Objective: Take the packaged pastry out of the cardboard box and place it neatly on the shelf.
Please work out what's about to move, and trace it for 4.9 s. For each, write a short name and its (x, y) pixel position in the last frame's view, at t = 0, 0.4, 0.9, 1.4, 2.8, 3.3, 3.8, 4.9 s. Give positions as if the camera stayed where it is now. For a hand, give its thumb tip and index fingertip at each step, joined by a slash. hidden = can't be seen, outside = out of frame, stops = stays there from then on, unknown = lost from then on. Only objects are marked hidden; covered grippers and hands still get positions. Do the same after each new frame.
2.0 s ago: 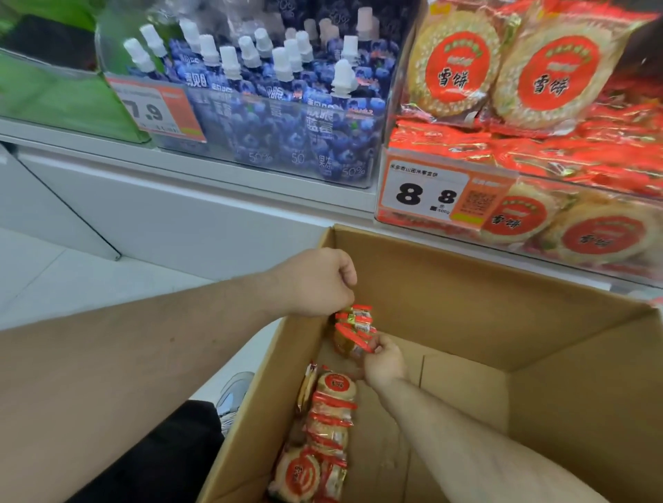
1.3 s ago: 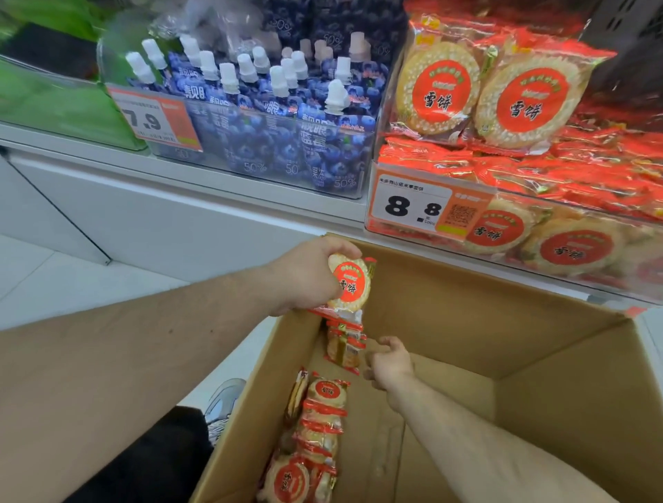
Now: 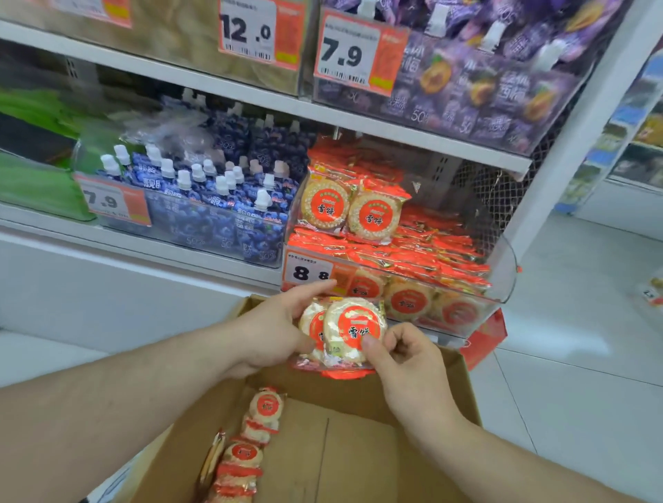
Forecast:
red-wrapped rice cracker pack: (314, 330) (330, 311) hidden hidden hidden hidden hidden hidden
red-wrapped rice cracker pack: (353, 332) (362, 314) (393, 259) (438, 184) (414, 184) stops
red-wrapped rice cracker pack: (266, 407) (266, 407) (266, 407) (266, 407) (266, 407) (266, 407) (259, 403) (254, 343)
red-wrapped rice cracker pack: (258, 431) (258, 431) (258, 431) (258, 431) (258, 431) (258, 431) (258, 431) (252, 411)
left hand: (313, 354)/(343, 285) (349, 342)/(372, 272) (374, 275)/(409, 213) (314, 219)/(338, 175) (343, 275)/(357, 261) (265, 338)/(279, 336) (254, 340)/(265, 339) (258, 334)/(272, 314)
right hand: (364, 338)/(388, 357) (361, 322)/(395, 346) (382, 277)/(398, 251) (432, 192)/(447, 184) (396, 220)/(394, 213) (291, 383)/(289, 385) (259, 413)/(261, 419) (252, 425)/(255, 427)

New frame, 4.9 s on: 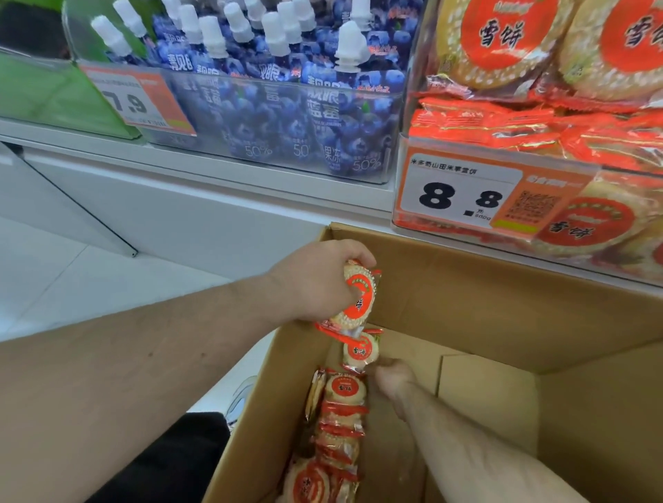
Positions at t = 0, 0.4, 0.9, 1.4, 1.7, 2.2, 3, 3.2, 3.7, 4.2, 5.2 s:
red-wrapped rice cracker pack: (355, 296) (367, 329) (501, 477) hidden hidden hidden hidden hidden hidden hidden hidden
red-wrapped rice cracker pack: (359, 349) (422, 366) (629, 352) (571, 341) (641, 350) outside outside outside outside outside outside
red-wrapped rice cracker pack: (345, 388) (345, 388) (345, 388) (345, 388) (345, 388) (345, 388) (345, 388) (345, 388) (345, 388) (345, 388) (363, 378)
left hand: (360, 284)/(378, 254) (369, 294)/(401, 259) (429, 335)/(485, 272) (573, 381)/(625, 259) outside outside (531, 166)/(588, 140) (524, 169)/(589, 149) (539, 165)/(606, 132) (537, 255)/(589, 255) (367, 339)/(379, 313)
right hand: (361, 367)/(364, 369) (456, 379)/(452, 376) outside (599, 403)/outside (650, 365)/outside outside outside outside outside outside (380, 398)/(375, 397)

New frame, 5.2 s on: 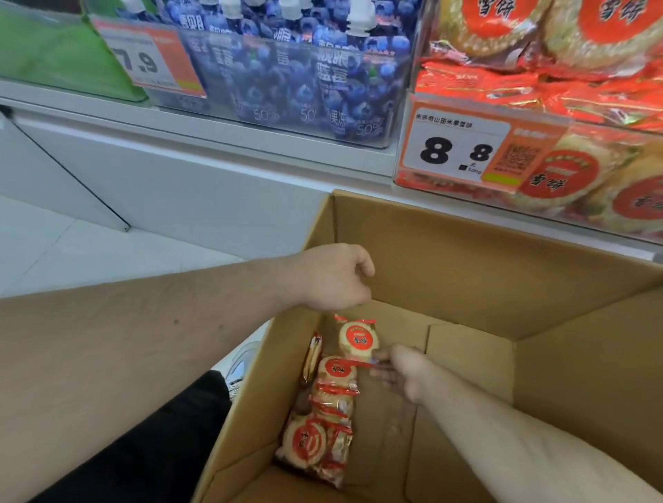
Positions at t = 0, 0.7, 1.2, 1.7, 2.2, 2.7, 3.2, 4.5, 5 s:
red-wrapped rice cracker pack: (357, 339) (359, 293) (370, 289) (472, 308) hidden hidden hidden hidden hidden
red-wrapped rice cracker pack: (338, 371) (338, 371) (385, 344) (542, 295) (596, 274) outside outside outside outside
red-wrapped rice cracker pack: (333, 401) (333, 401) (333, 401) (333, 401) (333, 401) (333, 401) (333, 401) (333, 401) (332, 387)
left hand: (367, 291)/(376, 270) (359, 291)/(385, 262) (365, 288)/(402, 257) (424, 284)/(486, 230) (616, 297)/outside outside (541, 162)/(593, 36) (420, 290)/(435, 278) (363, 315)/(377, 308)
right hand: (372, 357)/(368, 356) (342, 370)/(352, 380) (416, 357)/(408, 350) (572, 334)/(564, 319) (634, 311)/(633, 277) outside outside (529, 181)/(513, 181) (328, 403)/(337, 383)

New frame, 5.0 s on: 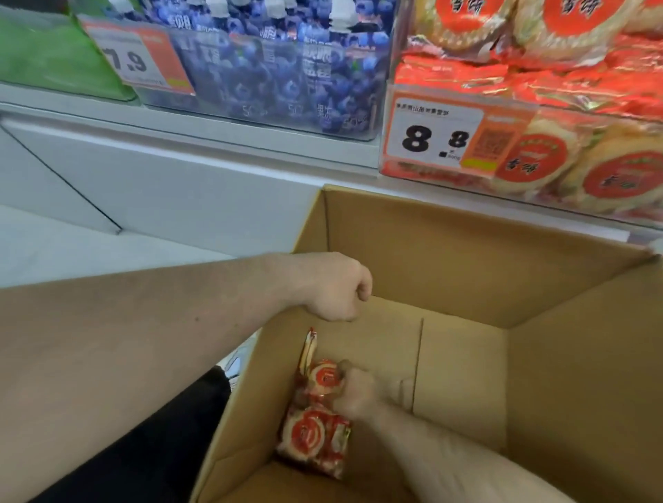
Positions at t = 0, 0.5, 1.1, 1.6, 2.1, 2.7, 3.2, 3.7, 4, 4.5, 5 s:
red-wrapped rice cracker pack: (326, 378) (352, 333) (358, 295) (360, 284) (423, 265) (572, 261) hidden hidden hidden hidden hidden
red-wrapped rice cracker pack: hidden (328, 393) (328, 393) (364, 383) (518, 314) (569, 248) (591, 242) outside outside (661, 0) outside
left hand: (353, 303)/(368, 297) (352, 311)/(353, 275) (350, 297)/(375, 267) (356, 289)/(378, 251) (393, 290)/(432, 214) (507, 315)/(577, 144) (581, 281)/(639, 118) (544, 133)/(585, 26) (489, 160)/(542, 49) (482, 166)/(539, 54) (510, 198)/(556, 164)
right hand: (324, 394)/(332, 376) (371, 352)/(372, 346) (339, 389)/(341, 398) (381, 395)/(378, 395) (534, 348)/(531, 340) (568, 305)/(558, 274) (610, 258)/(612, 199) outside outside outside outside

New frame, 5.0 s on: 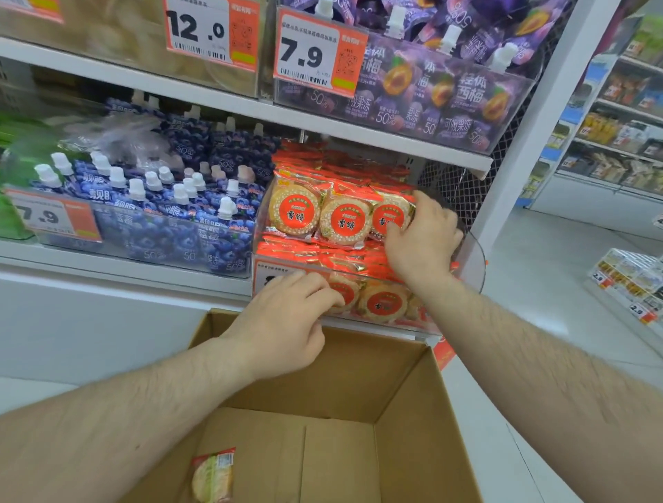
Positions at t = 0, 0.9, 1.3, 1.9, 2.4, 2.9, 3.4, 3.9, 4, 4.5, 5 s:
red-wrapped rice cracker pack: outside outside outside (232, 408) (235, 410) (253, 389) (284, 360) (302, 373) (307, 373) hidden hidden
red-wrapped rice cracker pack: outside outside outside outside outside (278, 468) (375, 392) (343, 369) (343, 370) (334, 357) (415, 220)
left hand: (317, 320)/(339, 300) (225, 435)/(241, 422) (222, 445)/(239, 422) (214, 430)/(236, 359) (215, 429)/(240, 362) (255, 372)/(249, 359) (269, 346)/(291, 335) (316, 332)/(326, 326) (315, 317)/(328, 327) (336, 343)/(338, 294) (313, 311)/(326, 254)
right hand: (393, 219)/(412, 198) outside outside (256, 456)/(245, 453) outside (305, 455)/(302, 451) (390, 358)/(386, 360) (363, 333)/(362, 336) (361, 334)/(357, 337) (336, 356)/(346, 318) (418, 228)/(423, 216)

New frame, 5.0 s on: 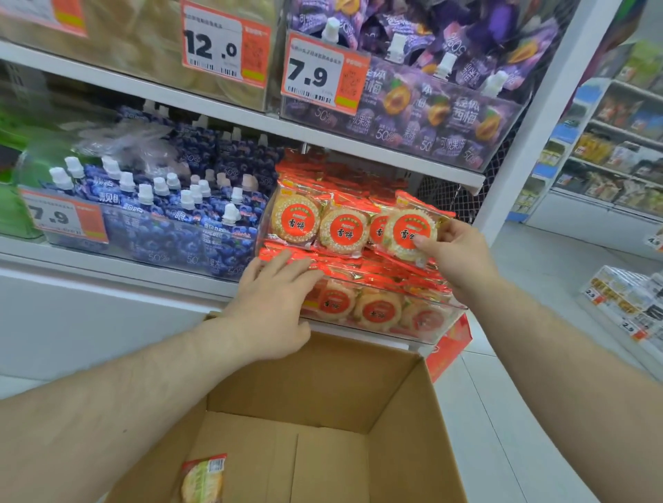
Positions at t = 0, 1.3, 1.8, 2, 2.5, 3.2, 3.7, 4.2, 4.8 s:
red-wrapped rice cracker pack: (410, 232) (390, 238) stops
red-wrapped rice cracker pack: outside outside outside outside (213, 416) (224, 390) (227, 375) (287, 390) hidden
red-wrapped rice cracker pack: (203, 481) (203, 481) (203, 481) (203, 481) (203, 481) outside (286, 448) (343, 402) (347, 340)
left hand: (310, 316)/(325, 262) (244, 413)/(260, 406) (218, 449)/(235, 445) (224, 431)/(239, 423) (222, 419)/(249, 387) (221, 399)/(249, 369) (239, 364)/(269, 354) (301, 345)/(325, 344) (357, 351)/(359, 269)
right hand: (413, 239)/(418, 229) (262, 451)/(254, 447) outside outside (233, 423)/(221, 419) outside/(230, 488) (313, 435)/(302, 433) (379, 387)/(375, 378) (371, 319)/(374, 310)

